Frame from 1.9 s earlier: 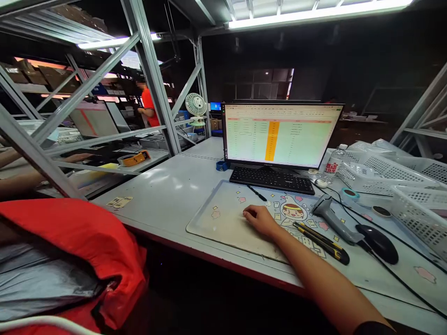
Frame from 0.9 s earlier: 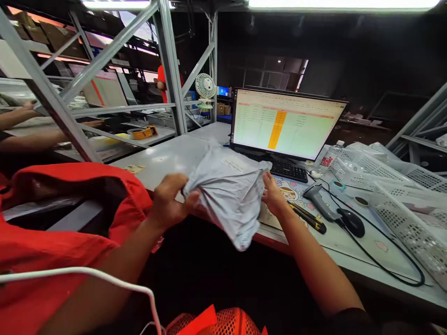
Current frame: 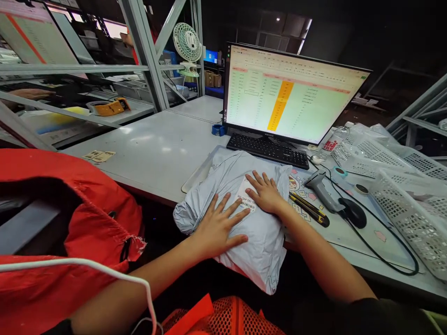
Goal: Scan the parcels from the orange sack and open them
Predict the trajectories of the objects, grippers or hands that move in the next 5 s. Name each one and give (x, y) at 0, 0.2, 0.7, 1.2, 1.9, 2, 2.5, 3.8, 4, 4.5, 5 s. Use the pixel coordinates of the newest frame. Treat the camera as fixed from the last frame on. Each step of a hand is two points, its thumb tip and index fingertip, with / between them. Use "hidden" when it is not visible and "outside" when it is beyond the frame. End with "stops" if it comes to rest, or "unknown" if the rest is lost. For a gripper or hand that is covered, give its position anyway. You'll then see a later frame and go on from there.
grey plastic mailer bag: (234, 212) (231, 210) (232, 205) (232, 205) (232, 205) (232, 205) (232, 205) (218, 180) (216, 177) (221, 170) (225, 192)
grey handheld barcode scanner: (322, 190) (322, 190) (319, 184) (320, 182) (322, 180) (321, 181) (326, 190) stops
yellow and black utility knife: (309, 208) (309, 208) (309, 208) (309, 208) (309, 208) (309, 208) hidden (337, 191) (315, 186) (236, 192) (298, 197)
left hand: (247, 237)/(250, 209) (264, 242)/(259, 215) (274, 256)/(272, 226) (274, 259)/(273, 227) (220, 258)/(244, 224) (220, 238)/(242, 220) (221, 228)/(232, 214) unknown
right hand: (245, 189)/(244, 175) (249, 185)/(248, 174) (314, 192)/(323, 186) unknown

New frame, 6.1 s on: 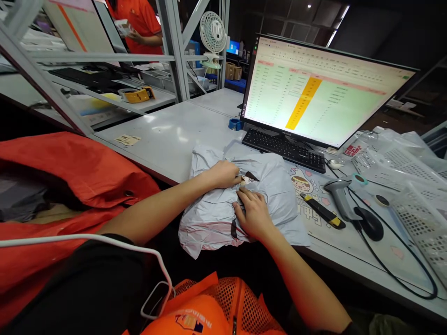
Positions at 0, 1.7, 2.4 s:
grey plastic mailer bag: (241, 200) (211, 199) (217, 221)
cream and clear printed pouch: hidden (237, 187) (238, 200)
left hand: (241, 177)/(232, 177) (211, 128)/(209, 124) (247, 188)/(245, 181)
right hand: (235, 203)/(234, 193) (258, 249)/(265, 267) (276, 198)/(278, 180)

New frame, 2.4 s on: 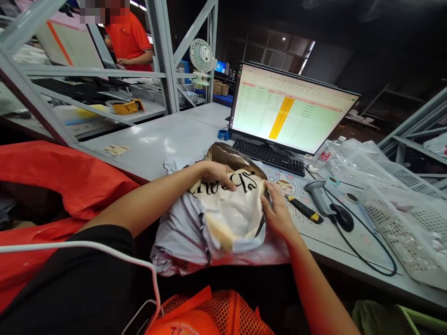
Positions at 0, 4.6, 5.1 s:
grey handheld barcode scanner: (318, 196) (333, 189) (312, 196)
cream and clear printed pouch: (229, 200) (283, 155) (250, 187)
left hand: (237, 191)/(235, 186) (238, 184)/(250, 171) (258, 226)/(259, 219)
right hand: (262, 197)/(264, 183) (324, 192)/(329, 198) (312, 205)/(313, 205)

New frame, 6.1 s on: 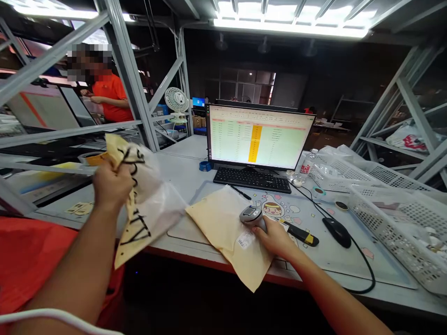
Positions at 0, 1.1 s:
grey handheld barcode scanner: (253, 218) (283, 245)
cream and clear printed pouch: (143, 200) (240, 235)
left hand: (132, 168)/(132, 165) (231, 268)/(238, 266)
right hand: (255, 228)/(257, 227) (289, 261)/(291, 259)

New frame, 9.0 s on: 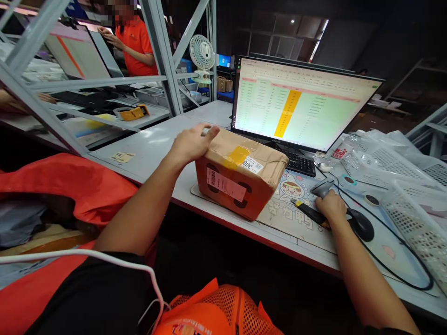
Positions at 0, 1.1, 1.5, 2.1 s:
grey handheld barcode scanner: (324, 191) (324, 187) (324, 186) (332, 200)
taped cardboard box: (240, 173) (249, 188) (225, 183) (226, 180)
left hand: (218, 129)/(210, 134) (239, 148)/(217, 159) (216, 147)/(209, 148) (221, 195)/(219, 172)

